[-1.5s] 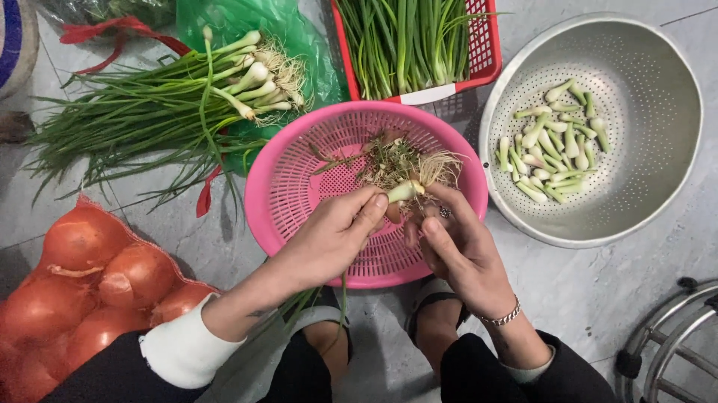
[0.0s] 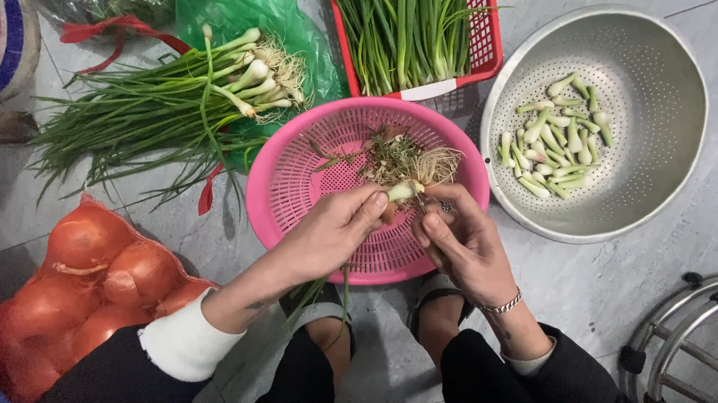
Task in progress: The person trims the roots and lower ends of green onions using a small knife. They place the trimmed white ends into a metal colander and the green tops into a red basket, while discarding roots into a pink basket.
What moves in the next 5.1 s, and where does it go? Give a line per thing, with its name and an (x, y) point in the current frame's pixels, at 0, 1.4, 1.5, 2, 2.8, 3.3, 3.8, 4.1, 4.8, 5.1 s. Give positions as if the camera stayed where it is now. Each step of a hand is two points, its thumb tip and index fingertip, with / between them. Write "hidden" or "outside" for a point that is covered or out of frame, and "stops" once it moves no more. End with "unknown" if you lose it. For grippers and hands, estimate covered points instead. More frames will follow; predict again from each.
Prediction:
small knife with wooden handle: (424, 208) (438, 207) (436, 211) (458, 213) (507, 209) (467, 231) (428, 253) (454, 234) (419, 207) (419, 207)
green onion with thick stalk: (376, 203) (358, 200) (355, 194) (358, 214) (372, 154) (362, 127) (347, 139) (371, 145) (388, 180) (392, 181)
left hand: (384, 196)/(392, 224) (367, 195)/(371, 218) (362, 191)/(366, 211) (391, 215)/(393, 223) (403, 186)/(420, 149) (369, 142)/(387, 105) (337, 102)/(367, 88) (376, 152)/(393, 155) (392, 204)/(402, 180) (393, 200)/(404, 180)
right hand: (429, 216)/(422, 196) (448, 197)/(430, 174) (439, 199)/(430, 176) (426, 210)/(426, 185) (466, 204)/(460, 197) (428, 235)/(426, 225) (398, 270)/(393, 250) (447, 239)/(422, 184) (422, 225)/(411, 169) (420, 226)/(406, 182)

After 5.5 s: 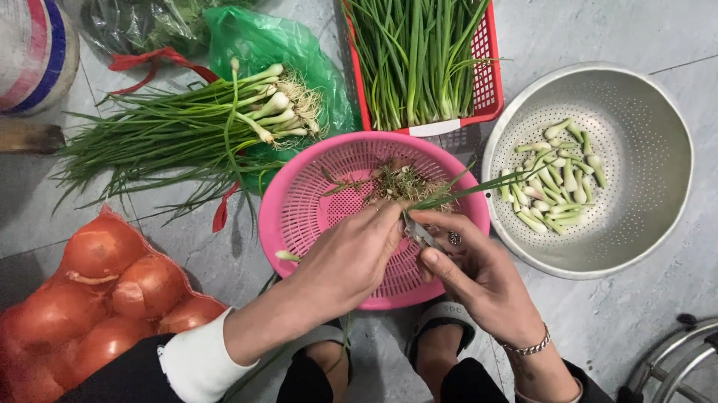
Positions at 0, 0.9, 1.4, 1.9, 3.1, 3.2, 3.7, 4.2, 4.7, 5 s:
small knife with wooden handle: (424, 237) (466, 243) (457, 252) (474, 247) (466, 241) (474, 242) (520, 246) (689, 262) (668, 283) (636, 250)
green onion with thick stalk: (398, 213) (376, 223) (385, 240) (365, 244) (334, 229) (315, 190) (391, 159) (532, 154) (641, 157) (620, 173)
left hand: (398, 230)/(409, 209) (373, 231)/(358, 252) (381, 246)/(380, 269) (362, 250)/(357, 281) (326, 235)/(319, 269) (312, 197)/(315, 239) (340, 63)/(370, 74) (591, 221)/(590, 189) (667, 194)/(660, 173) (645, 190)/(621, 180)
right hand: (424, 257)/(411, 218) (470, 242)/(443, 201) (455, 238)/(429, 202) (477, 236)/(446, 197) (465, 231)/(442, 199) (457, 238)/(434, 206) (494, 240)/(469, 214) (629, 241)/(607, 232) outside/(661, 215) (681, 248)/(649, 198)

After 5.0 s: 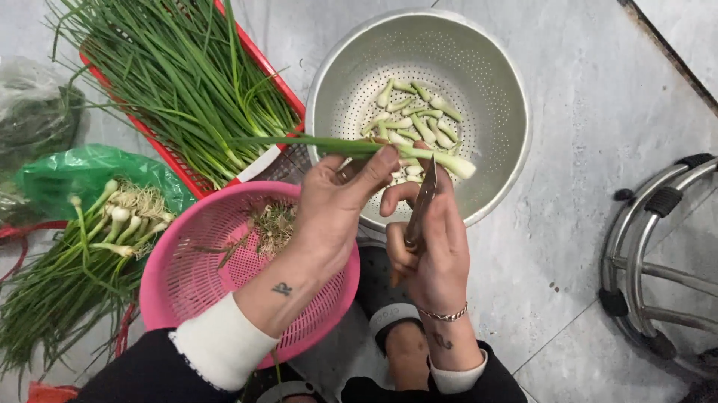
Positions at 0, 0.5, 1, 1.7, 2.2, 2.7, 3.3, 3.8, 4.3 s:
small knife with wooden handle: (418, 213) (420, 204) (424, 208) (416, 212) (414, 217) (405, 219) (327, 267) (306, 282) (303, 282)
green onion with thick stalk: (365, 149) (366, 159) (361, 152) (211, 79) (212, 76) (203, 82) hidden hidden hidden
green onion with curved stalk: (271, 326) (271, 326) (271, 326) (271, 326) (271, 326) (271, 326) (279, 319) (240, 335) (240, 341)
left hand: (389, 156)/(386, 148) (400, 159)/(389, 161) (401, 155)/(387, 150) (285, 118)/(273, 127) (280, 103)/(263, 114) (261, 119)/(259, 115) (296, 296)/(277, 289) (245, 307)/(263, 300) (242, 308)/(268, 297)
right hand: (440, 197)/(416, 152) (434, 193)/(428, 155) (434, 194)/(427, 161) (421, 188)/(407, 160) (417, 190)/(404, 163) (410, 192)/(395, 168) (320, 256)/(308, 241) (299, 282)/(289, 269) (293, 292)/(284, 286)

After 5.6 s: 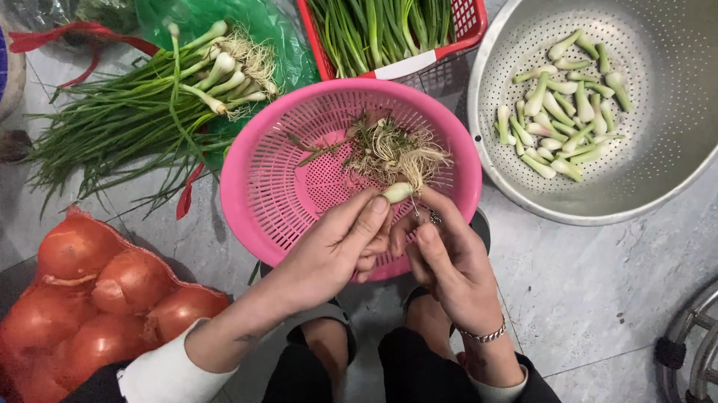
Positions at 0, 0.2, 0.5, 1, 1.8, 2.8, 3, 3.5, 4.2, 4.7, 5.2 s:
small knife with wooden handle: (418, 218) (414, 218) (413, 221) (416, 223) (415, 225) (407, 213) (425, 216) (461, 209) (414, 222) (436, 215) (441, 216)
green onion with curved stalk: (353, 233) (352, 233) (351, 236) (345, 237) (343, 230) (331, 226) (338, 231) (373, 224) (360, 216) (371, 220) (381, 221)
left hand: (385, 206)/(400, 230) (384, 205)/(403, 228) (383, 211)/(410, 214) (380, 213)/(404, 212) (375, 207)/(393, 223) (334, 169)/(377, 196) (346, 179)/(385, 201) (389, 226)/(394, 227) (378, 217)/(384, 200) (384, 218)/(392, 195) (382, 226)/(391, 202)
right hand: (422, 230)/(409, 189) (419, 229)/(410, 186) (417, 231)/(407, 196) (420, 232)/(404, 202) (418, 228)/(406, 190) (410, 209)/(407, 176) (409, 215)/(406, 176) (422, 201)/(418, 205) (422, 219)/(391, 193) (385, 216)/(388, 205) (388, 214)/(397, 210)

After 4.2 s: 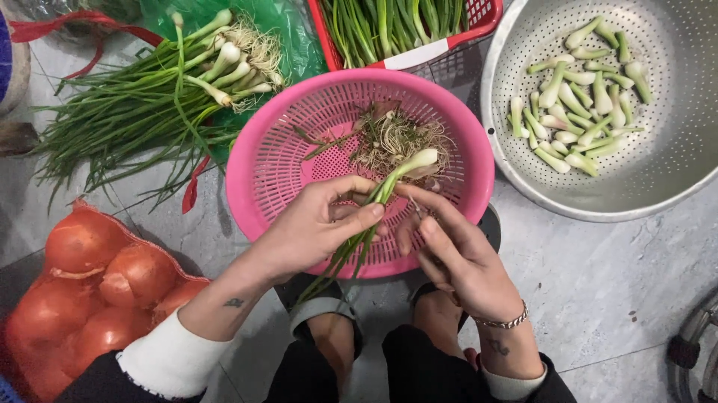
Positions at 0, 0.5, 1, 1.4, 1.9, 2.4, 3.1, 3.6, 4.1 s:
small knife with wooden handle: (423, 218) (445, 211) (451, 213) (461, 210) (472, 204) (484, 207) (472, 205) (404, 218) (421, 203)
green onion with curved stalk: (368, 213) (379, 216) (389, 217) (368, 213) (345, 201) (333, 181) (341, 192) (346, 199) (348, 202)
left hand: (385, 214)/(392, 196) (392, 215)/(400, 191) (390, 222)/(399, 198) (378, 206)/(392, 191) (372, 201)/(378, 190) (343, 176)/(353, 182) (355, 185)/(365, 188) (373, 199)/(375, 185) (381, 202)/(379, 183)
right hand: (432, 216)/(398, 189) (393, 212)/(395, 200) (396, 210)/(405, 206) (414, 203)/(420, 205) (433, 200)/(433, 208) (451, 192)/(448, 201) (432, 199)/(427, 195) (404, 230)/(399, 196) (418, 217)/(413, 190)

